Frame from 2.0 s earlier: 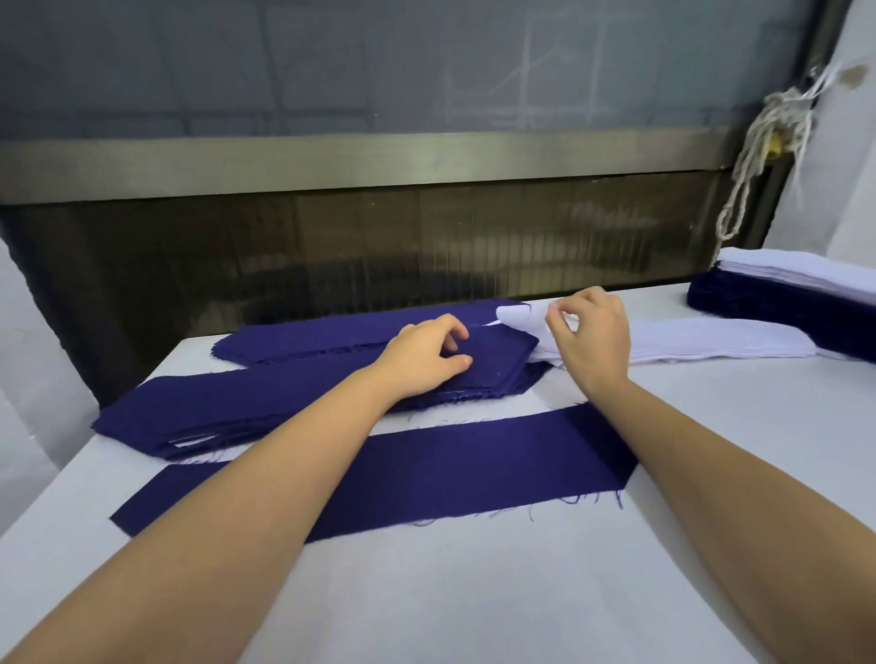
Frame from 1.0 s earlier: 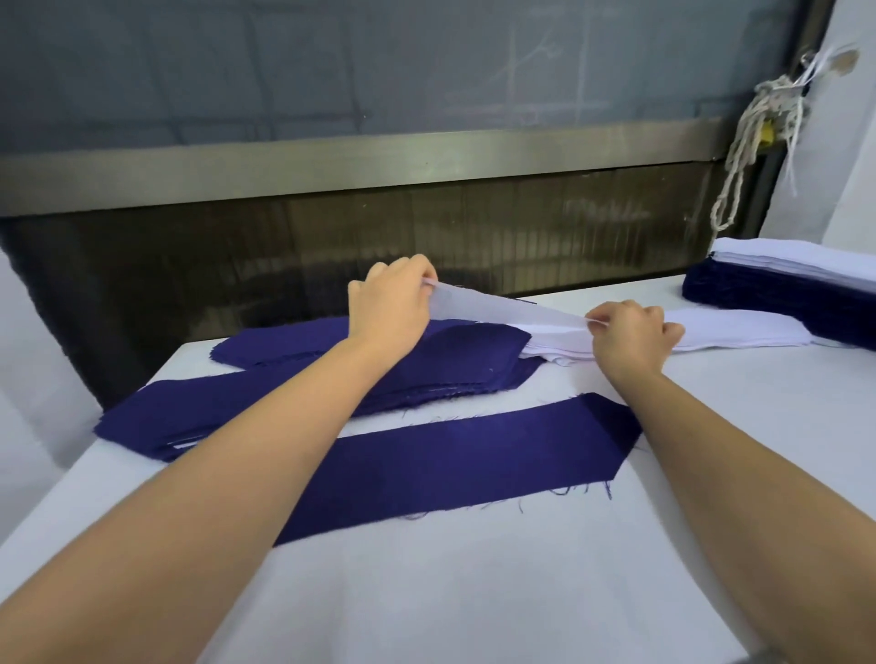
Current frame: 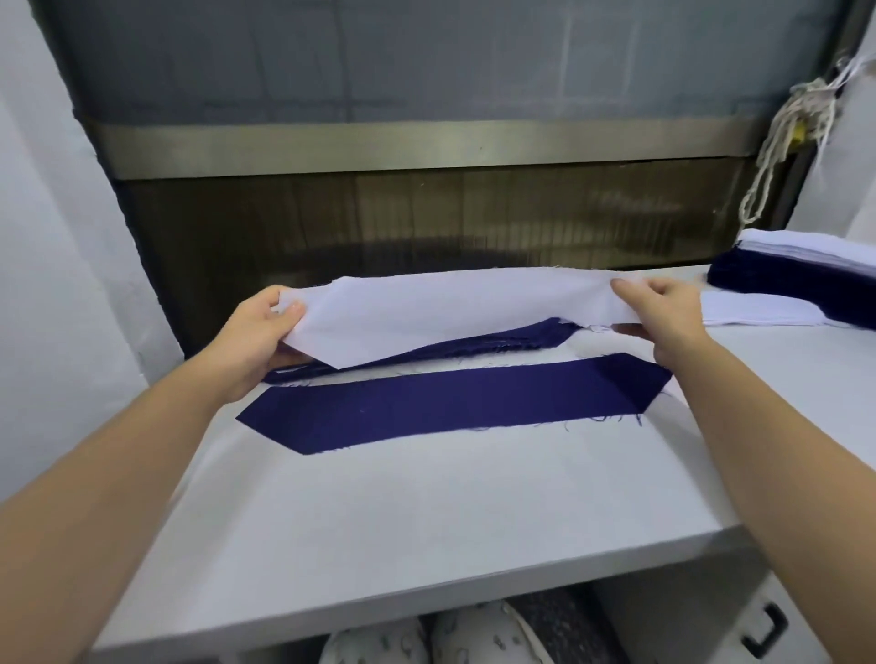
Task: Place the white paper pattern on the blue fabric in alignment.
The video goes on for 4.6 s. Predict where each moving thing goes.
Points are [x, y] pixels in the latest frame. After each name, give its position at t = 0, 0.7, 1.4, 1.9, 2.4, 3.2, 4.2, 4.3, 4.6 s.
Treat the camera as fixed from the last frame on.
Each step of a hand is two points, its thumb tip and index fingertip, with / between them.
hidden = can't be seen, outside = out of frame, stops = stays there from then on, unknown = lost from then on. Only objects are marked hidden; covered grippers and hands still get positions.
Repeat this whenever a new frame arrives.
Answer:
white paper pattern: [458, 304] [464, 335] [459, 380] [458, 385] [461, 383] stops
white paper pattern: [746, 307] [746, 307] [746, 307] [746, 307] [746, 307] [746, 307] [746, 307] [675, 258] [683, 249]
left hand: [302, 300]/[314, 299] [309, 332]/[320, 337] [304, 366]/[297, 383] [304, 379]/[284, 387] [306, 388]/[281, 391] [324, 372]/[323, 352] [451, 314]/[455, 312] [458, 310]/[464, 308] [529, 300]/[524, 277]
right hand: [614, 279]/[627, 294] [606, 318]/[619, 325] [614, 352]/[620, 346] [619, 357]/[619, 342] [617, 355]/[620, 337] [606, 325]/[606, 309] [572, 297]/[569, 304] [579, 293]/[573, 298] [600, 274]/[588, 279]

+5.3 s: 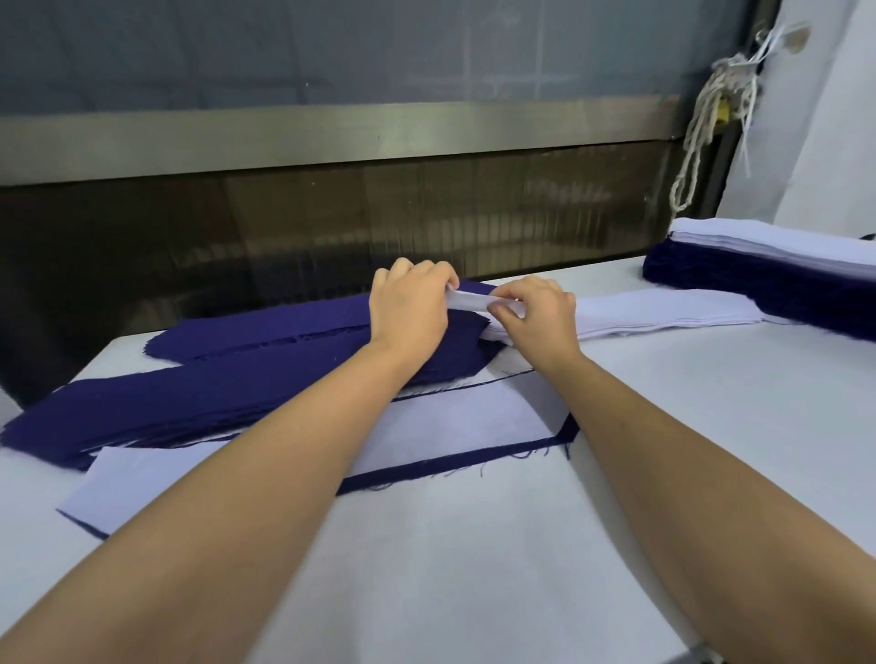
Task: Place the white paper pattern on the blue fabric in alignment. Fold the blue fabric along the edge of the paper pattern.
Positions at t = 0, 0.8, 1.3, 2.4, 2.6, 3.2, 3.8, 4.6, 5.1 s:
white paper pattern: [616, 308] [382, 331] [338, 377] [355, 438] [358, 440] [363, 436] [363, 436] [357, 448] [357, 448]
left hand: [434, 276]/[450, 272] [202, 346]/[210, 335] [134, 397]/[129, 398] [143, 454]/[128, 448] [151, 450]/[136, 444] [157, 466]/[156, 453] [161, 464]/[155, 442] [161, 378]/[164, 368] [208, 359]/[210, 326]
right hand: [497, 294]/[489, 292] [538, 303]/[544, 306] [535, 320]/[533, 314] [550, 376]/[562, 383] [562, 380]/[566, 376] [567, 385]/[572, 370] [559, 388]/[567, 368] [489, 322]/[482, 320] [436, 302]/[427, 287]

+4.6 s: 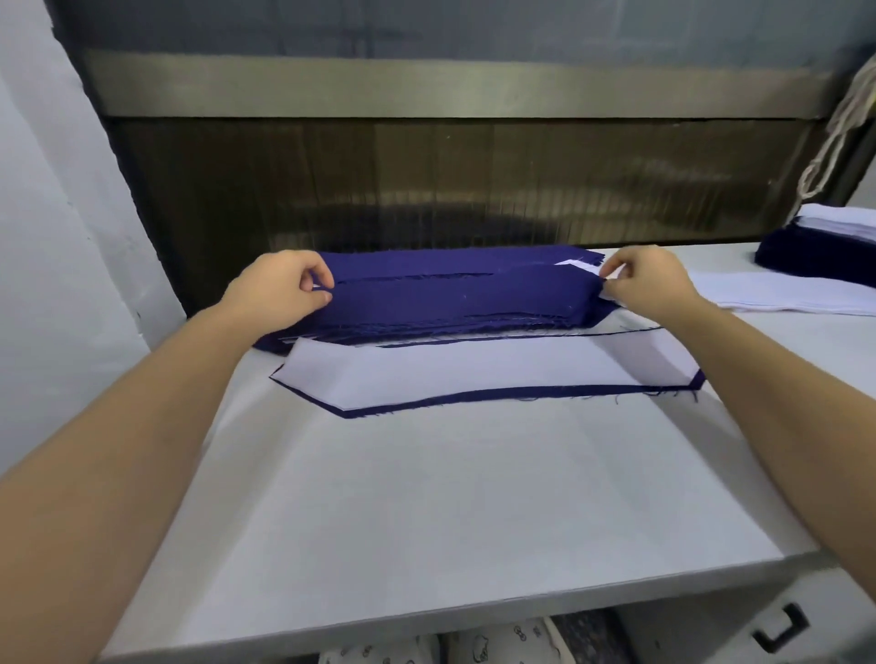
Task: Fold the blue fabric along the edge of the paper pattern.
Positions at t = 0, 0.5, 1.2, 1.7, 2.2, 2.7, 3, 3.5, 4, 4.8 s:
blue fabric strip: [449, 261] [449, 261] [441, 250] [446, 249] [459, 236] [478, 281] [474, 331] [482, 333] [493, 339] [497, 373]
left hand: [328, 291]/[331, 284] [347, 286]/[348, 258] [340, 258]/[347, 256] [345, 241]/[347, 237] [333, 232]/[337, 231] [315, 275]/[325, 269] [311, 283]/[318, 294] [288, 311]/[314, 308] [293, 316]/[309, 305] [318, 366]/[337, 362]
right hand: [608, 281]/[600, 279] [549, 260]/[539, 246] [536, 260]/[529, 261] [563, 241]/[552, 239] [589, 203]/[585, 201] [634, 266]/[630, 270] [636, 279]/[636, 295] [669, 308]/[646, 300] [706, 296]/[685, 291] [683, 341]/[672, 333]

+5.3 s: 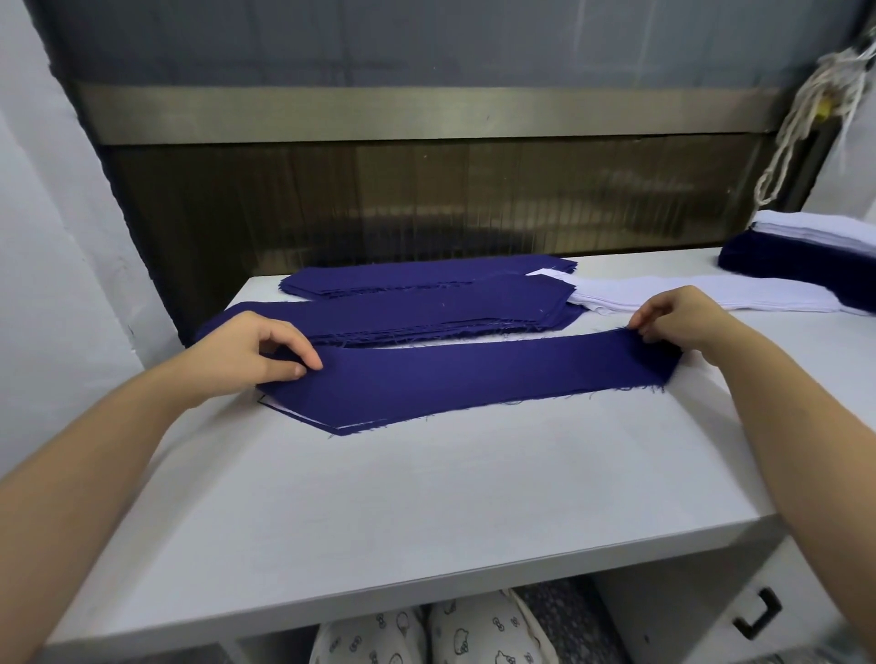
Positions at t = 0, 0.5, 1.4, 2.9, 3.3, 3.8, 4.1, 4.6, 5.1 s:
blue fabric strip: [472, 374] [474, 376] [473, 371] [403, 310] [405, 301] stops
left hand: [300, 371]/[321, 369] [302, 385]/[324, 384] [317, 387]/[327, 366] [254, 310]/[249, 298] [316, 291]/[317, 279] [378, 296]/[378, 280] [376, 279]/[381, 280] [379, 279]/[380, 281] [384, 257]/[386, 259]
right hand: [653, 338]/[635, 333] [655, 340]/[635, 335] [633, 302]/[638, 302] [563, 274]/[567, 256] [532, 258]/[526, 247] [500, 282]/[496, 269] [499, 264]/[495, 266] [495, 264]/[498, 268] [502, 241]/[496, 237]

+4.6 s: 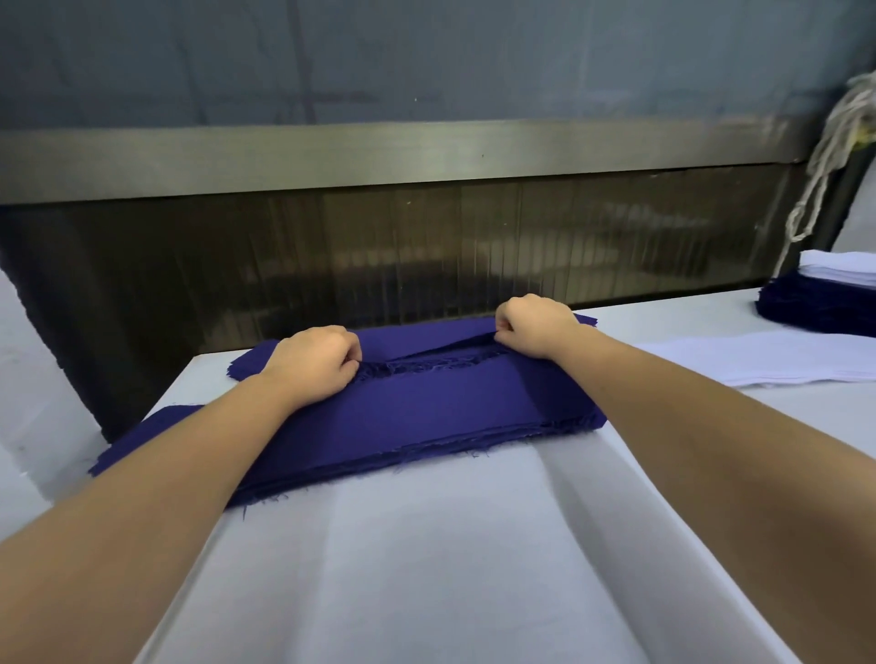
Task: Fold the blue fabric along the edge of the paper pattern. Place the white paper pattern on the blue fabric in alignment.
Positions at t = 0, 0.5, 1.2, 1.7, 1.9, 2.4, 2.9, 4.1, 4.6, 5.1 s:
blue fabric strip: [422, 337] [425, 334] [455, 337] [463, 421] [465, 444] [465, 479] [477, 497] stops
left hand: [355, 357]/[358, 358] [361, 329]/[365, 328] [333, 354]/[354, 339] [349, 469]/[391, 445] [352, 508]/[400, 479] [392, 504]/[405, 489] [401, 524]/[413, 486] [515, 361]/[521, 364] [645, 337]/[611, 277] [584, 301]/[607, 274]
right hand: [499, 329]/[504, 334] [508, 301]/[500, 296] [608, 322]/[583, 314] [674, 393]/[630, 391] [690, 417]/[652, 433] [633, 427]/[685, 441] [658, 389]/[675, 386] [641, 341]/[633, 343] [653, 318]/[643, 322] [639, 320]/[636, 322]

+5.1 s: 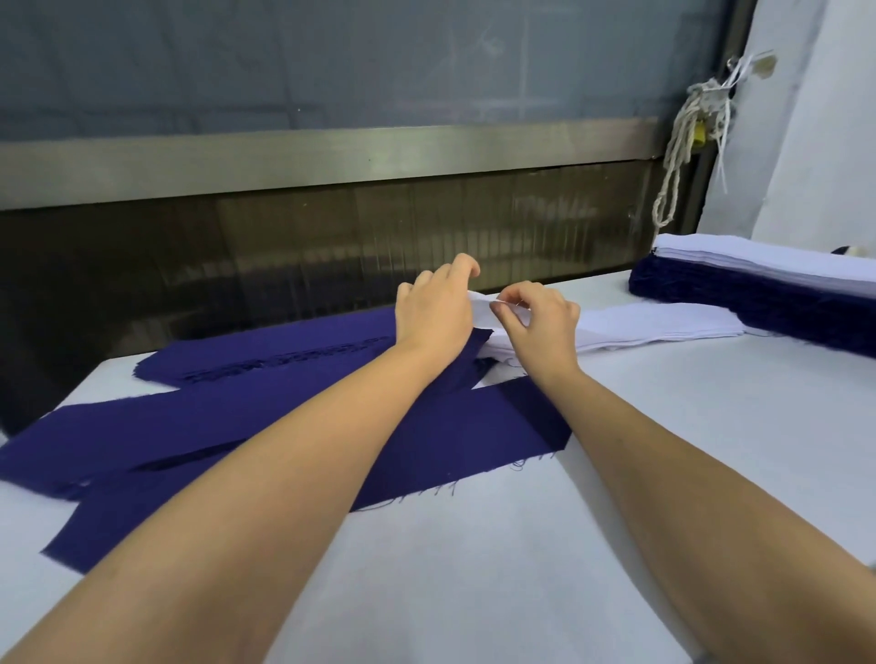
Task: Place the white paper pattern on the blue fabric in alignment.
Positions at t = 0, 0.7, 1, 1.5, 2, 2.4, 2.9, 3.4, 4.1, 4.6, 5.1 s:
white paper pattern: [616, 322] [505, 336] [433, 346] [351, 364] [345, 395] [350, 459] [353, 465] [350, 466] stops
left hand: [448, 286]/[468, 261] [321, 344]/[348, 331] [249, 367]/[269, 357] [107, 372]/[135, 372] [105, 404]/[119, 401] [139, 486]/[131, 479] [157, 510]/[159, 466] [149, 485]/[157, 431] [173, 473]/[175, 417] [309, 378]/[305, 365] [385, 350]/[382, 339]
right hand: [498, 300]/[498, 302] [575, 339]/[543, 326] [564, 332]/[545, 333] [526, 312]/[529, 313] [531, 322]/[529, 307] [535, 387]/[530, 371] [535, 396]/[534, 368] [546, 386]/[535, 359] [554, 365]/[549, 344] [492, 333]/[494, 328] [494, 330]/[493, 332]

